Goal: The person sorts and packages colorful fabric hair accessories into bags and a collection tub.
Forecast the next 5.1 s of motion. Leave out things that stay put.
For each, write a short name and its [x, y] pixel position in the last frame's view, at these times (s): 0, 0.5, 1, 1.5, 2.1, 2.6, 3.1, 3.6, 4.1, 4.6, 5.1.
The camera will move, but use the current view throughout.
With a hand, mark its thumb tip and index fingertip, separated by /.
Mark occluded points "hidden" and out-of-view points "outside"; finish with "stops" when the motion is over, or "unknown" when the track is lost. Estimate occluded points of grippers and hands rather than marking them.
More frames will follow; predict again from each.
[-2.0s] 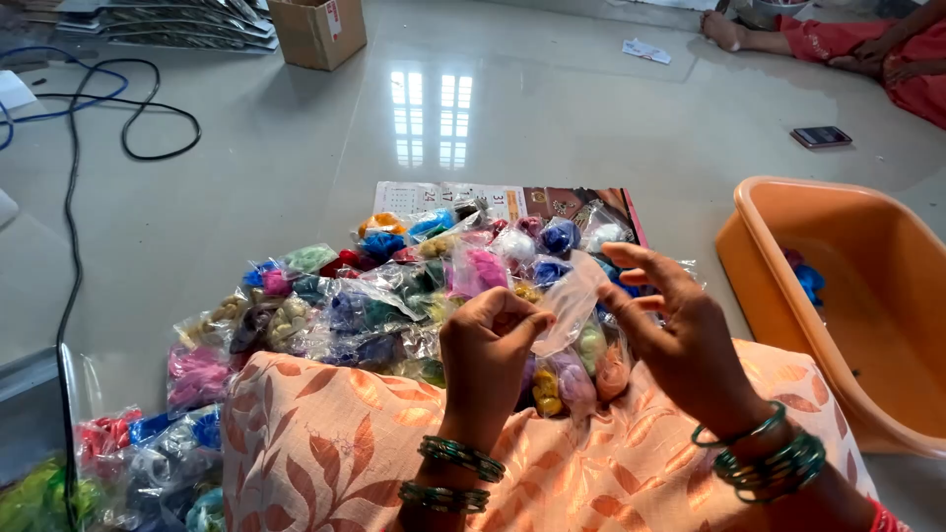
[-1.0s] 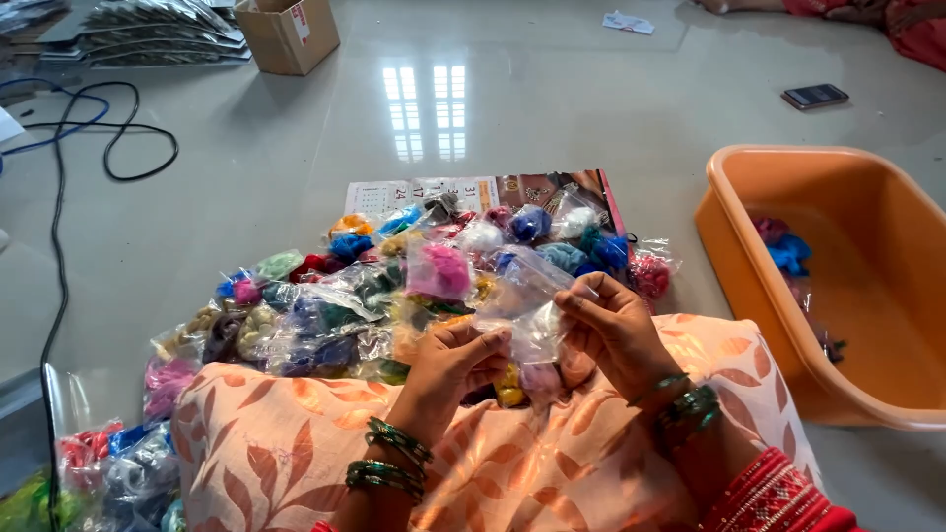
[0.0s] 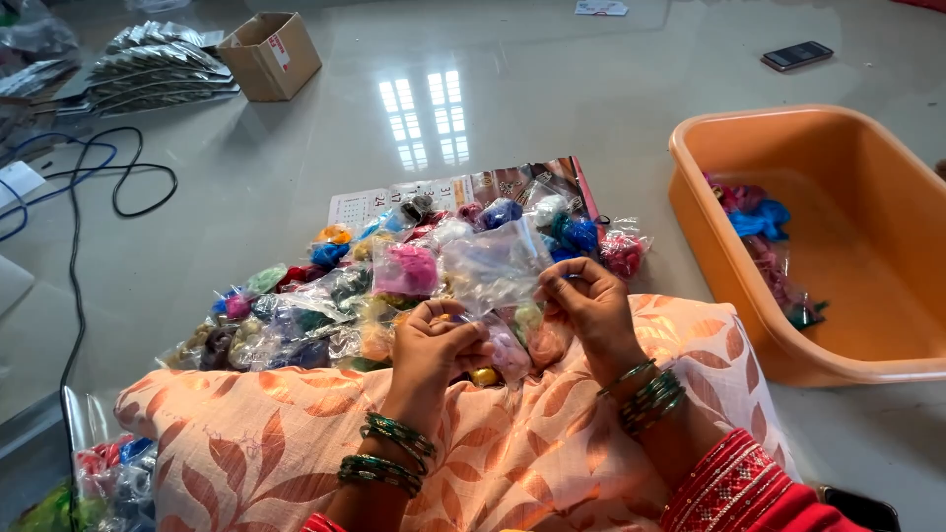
small clear plastic bag: [497, 269] [472, 284] [487, 300] [492, 316] [495, 289] [509, 302] [497, 317] [491, 300] [488, 289] [492, 324] [469, 275]
left hand: [473, 321]/[464, 309] [458, 325]/[456, 324] [467, 334]/[469, 332] [457, 321]/[459, 329] [529, 341]/[514, 303] [509, 326]/[509, 325] [477, 308]/[476, 314] [483, 311]/[474, 317] [492, 333]/[494, 314] [469, 330]/[470, 310] [446, 303]/[444, 283]
right hand: [550, 276]/[549, 278] [526, 290]/[520, 282] [531, 304]/[523, 282] [529, 306]/[541, 302] [536, 300]/[546, 310] [537, 290]/[522, 311] [518, 327]/[513, 327] [505, 329]/[505, 291] [501, 332]/[510, 289] [504, 317]/[496, 294] [583, 301]/[582, 306]

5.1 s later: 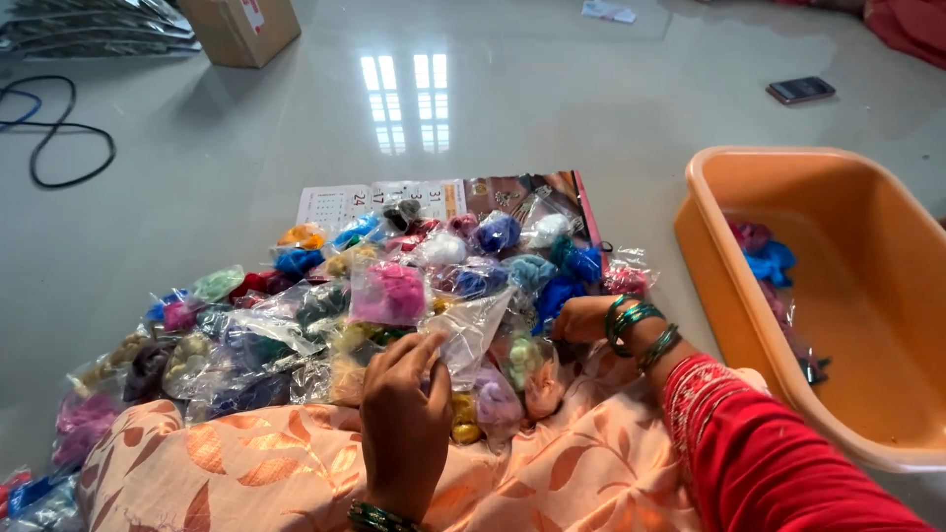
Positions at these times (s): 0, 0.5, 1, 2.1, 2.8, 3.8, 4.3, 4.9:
small clear plastic bag: [470, 331] [469, 320] [473, 329] [456, 335] [444, 343] [431, 329] [412, 331] [412, 321]
royal blue thread bundle: [556, 297] [554, 301] [587, 264] [454, 369] [472, 364] [480, 354] [472, 345] [453, 343]
left hand: [441, 365]/[438, 339] [444, 360]/[440, 330] [444, 364]/[443, 335] [448, 371]/[444, 369] [456, 382]/[440, 372] [450, 380]/[448, 337] [444, 379]/[444, 329] [429, 373]/[436, 320]
right hand: [574, 337]/[572, 341] [548, 319]/[557, 278] [595, 258]/[593, 253] [445, 382]/[424, 356] [461, 387]/[439, 359] [464, 376]/[457, 355] [469, 355]/[461, 326] [460, 359]/[467, 330]

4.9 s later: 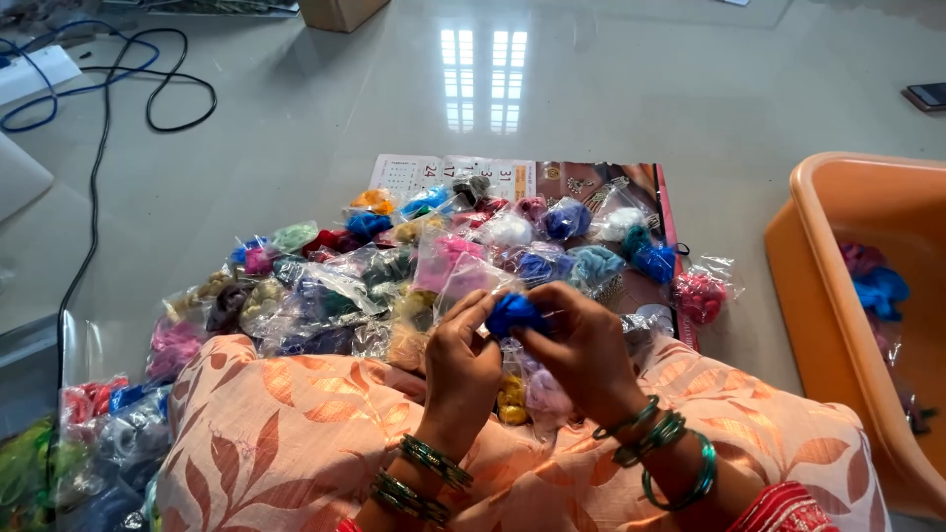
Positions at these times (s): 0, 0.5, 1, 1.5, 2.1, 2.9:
small clear plastic bag: [477, 287] [488, 289] [505, 298] [530, 308] [578, 285] [593, 287]
royal blue thread bundle: [514, 313] [499, 308] [503, 299] [531, 309] [580, 291] [594, 289]
left hand: [487, 339]/[500, 289] [479, 336]/[490, 285] [501, 354]/[527, 309] [483, 320]/[492, 285] [484, 322]/[492, 293] [538, 377]/[562, 356]
right hand: [519, 331]/[529, 303] [509, 328]/[513, 300] [523, 377]/[522, 346] [548, 295]/[551, 291] [590, 271]/[595, 275] [730, 393]/[730, 379]

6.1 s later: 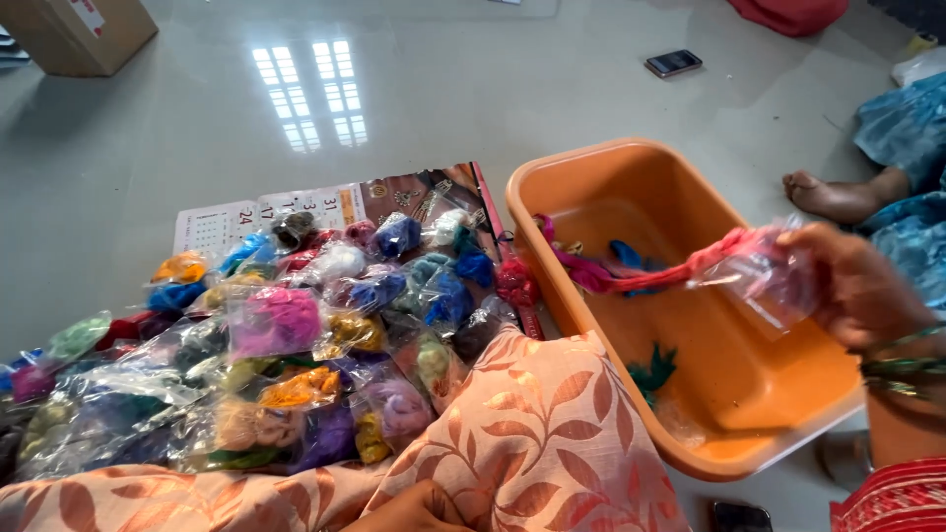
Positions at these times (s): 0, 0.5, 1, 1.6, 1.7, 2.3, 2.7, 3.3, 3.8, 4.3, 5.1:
knotted pink thread skein: [702, 263] [650, 287] [551, 334] [417, 500] [410, 498] outside outside [317, 399] [370, 353] [278, 337] [288, 416]
knotted pink thread skein: [650, 278] [589, 354] outside outside stops
small clear plastic bag: [769, 281] [756, 287] [736, 297] [622, 419] [644, 424] [649, 360] hidden hidden hidden hidden hidden
left hand: outside [418, 442]/[427, 361] outside/[465, 515] [283, 522]/[285, 523] [284, 523]/[284, 524] outside outside [368, 431]/[397, 397] [363, 413]/[294, 315] [348, 294]/[322, 236] [386, 311]/[394, 236]

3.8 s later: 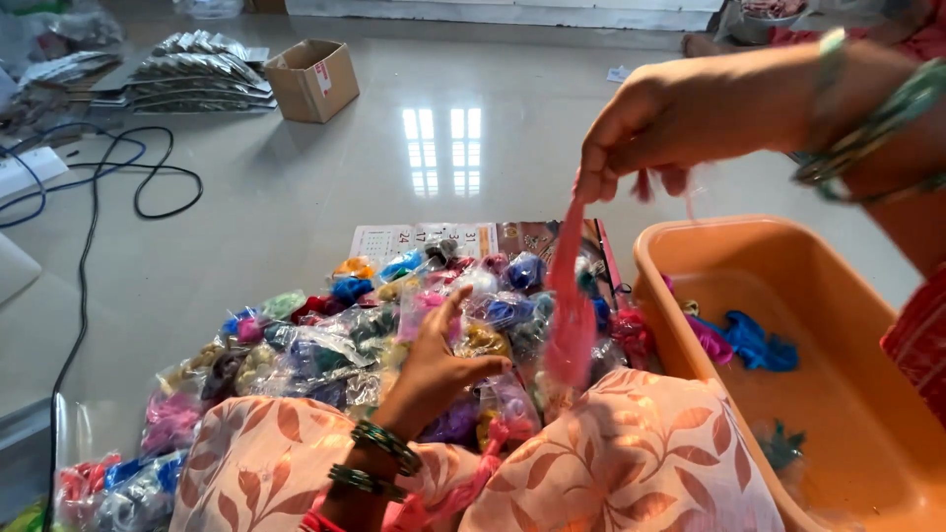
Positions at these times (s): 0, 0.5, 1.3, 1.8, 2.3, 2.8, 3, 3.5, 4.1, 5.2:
knotted pink thread skein: [569, 288] [510, 271] [524, 313] [513, 329] [496, 288] [490, 331] [437, 378] [501, 311] [529, 334] [564, 390]
left hand: [507, 368]/[465, 288] [525, 270]/[514, 227] [575, 268]/[579, 227] [478, 225]/[521, 236] [428, 236]/[458, 242] [364, 246]/[404, 240] [425, 242]/[468, 228] [506, 318]/[540, 312] [459, 375]/[483, 381] [548, 416]/[535, 317]
right hand: [592, 187]/[583, 205] [526, 249]/[526, 275] [554, 254]/[569, 266] [579, 200]/[556, 217] [530, 306]/[515, 330] [569, 358]/[536, 337] [558, 334]/[544, 301] [536, 267]/[507, 270] [671, 258]/[651, 259] [590, 366]/[573, 356]

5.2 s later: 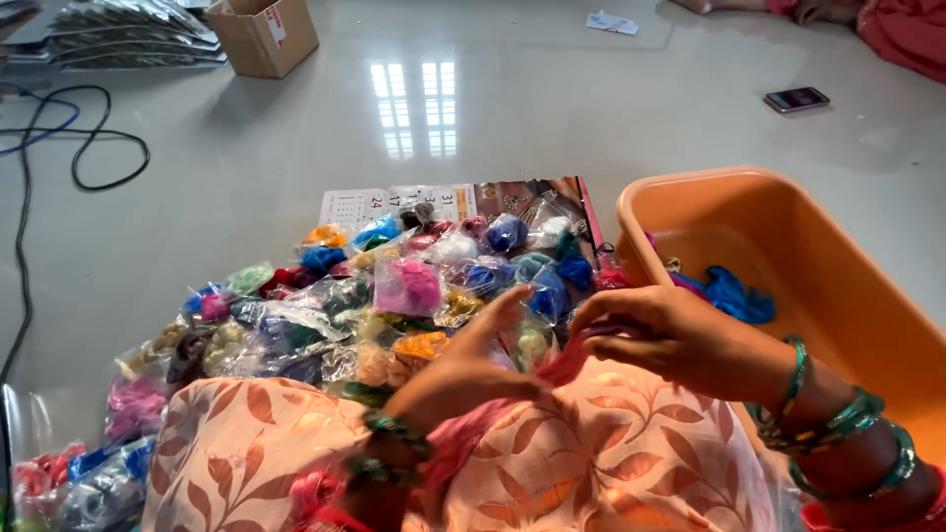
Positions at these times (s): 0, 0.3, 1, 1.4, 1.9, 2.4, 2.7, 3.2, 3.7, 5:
knotted pink thread skein: [562, 365] [571, 335] [535, 344] [505, 336] [475, 310] [495, 302] [504, 300] [512, 297] [494, 307] [573, 289]
left hand: [544, 389]/[527, 287] [565, 376]/[586, 388] [498, 317]/[560, 362] [469, 307]/[517, 363] [445, 279]/[482, 316] [494, 315]/[501, 311] [491, 306]/[496, 277] [497, 306]/[494, 295] [472, 288]/[482, 311] [493, 313]/[505, 319]
right hand: [589, 340]/[570, 329] [623, 313]/[598, 305] [584, 290]/[572, 279] [572, 294]/[585, 306] [504, 322]/[484, 323] [517, 311]/[518, 331] [531, 293]/[516, 302] [536, 288]/[536, 305] [510, 310]/[493, 316] [670, 238]/[655, 251]

